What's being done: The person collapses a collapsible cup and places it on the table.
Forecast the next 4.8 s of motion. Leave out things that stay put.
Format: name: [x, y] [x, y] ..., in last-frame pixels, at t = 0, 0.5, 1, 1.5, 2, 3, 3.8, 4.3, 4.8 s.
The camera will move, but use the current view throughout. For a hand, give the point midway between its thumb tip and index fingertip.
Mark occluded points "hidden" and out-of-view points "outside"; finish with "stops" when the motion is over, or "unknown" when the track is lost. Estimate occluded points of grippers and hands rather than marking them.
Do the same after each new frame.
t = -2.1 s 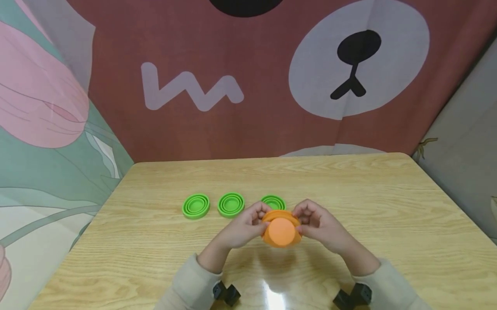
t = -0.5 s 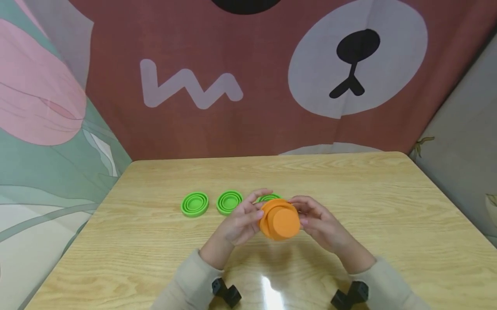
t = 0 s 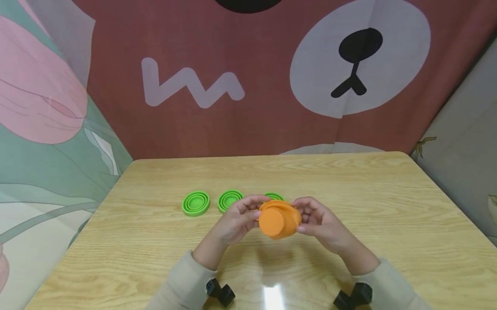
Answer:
orange collapsible cup: [279, 220] [280, 220] [279, 221] [280, 221] [279, 220] [284, 219] [281, 222] [281, 228] [281, 231]
left hand: [268, 208] [266, 208] [266, 209] [268, 211] [268, 211] [272, 211] [271, 210] [273, 215] [274, 219]

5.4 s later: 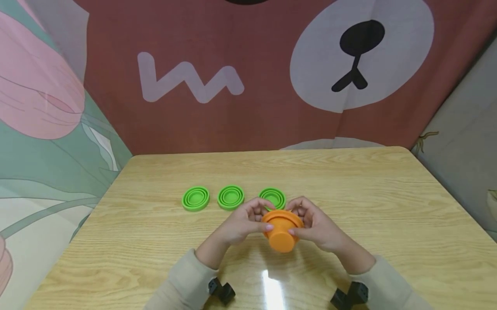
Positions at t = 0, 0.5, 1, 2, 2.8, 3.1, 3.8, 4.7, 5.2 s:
orange collapsible cup: [282, 231] [282, 233] [281, 234] [279, 233] [278, 222] [278, 223] [277, 223] [275, 216] [277, 218]
left hand: [277, 219] [276, 222] [275, 224] [274, 222] [269, 211] [269, 211] [267, 211] stops

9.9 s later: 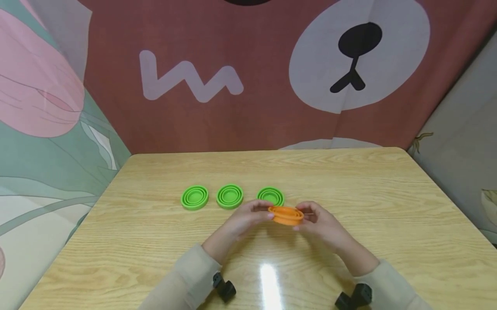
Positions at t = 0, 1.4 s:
orange collapsible cup: [286, 215] [309, 199]
left hand: [275, 211] [302, 196]
right hand: [297, 217] [319, 198]

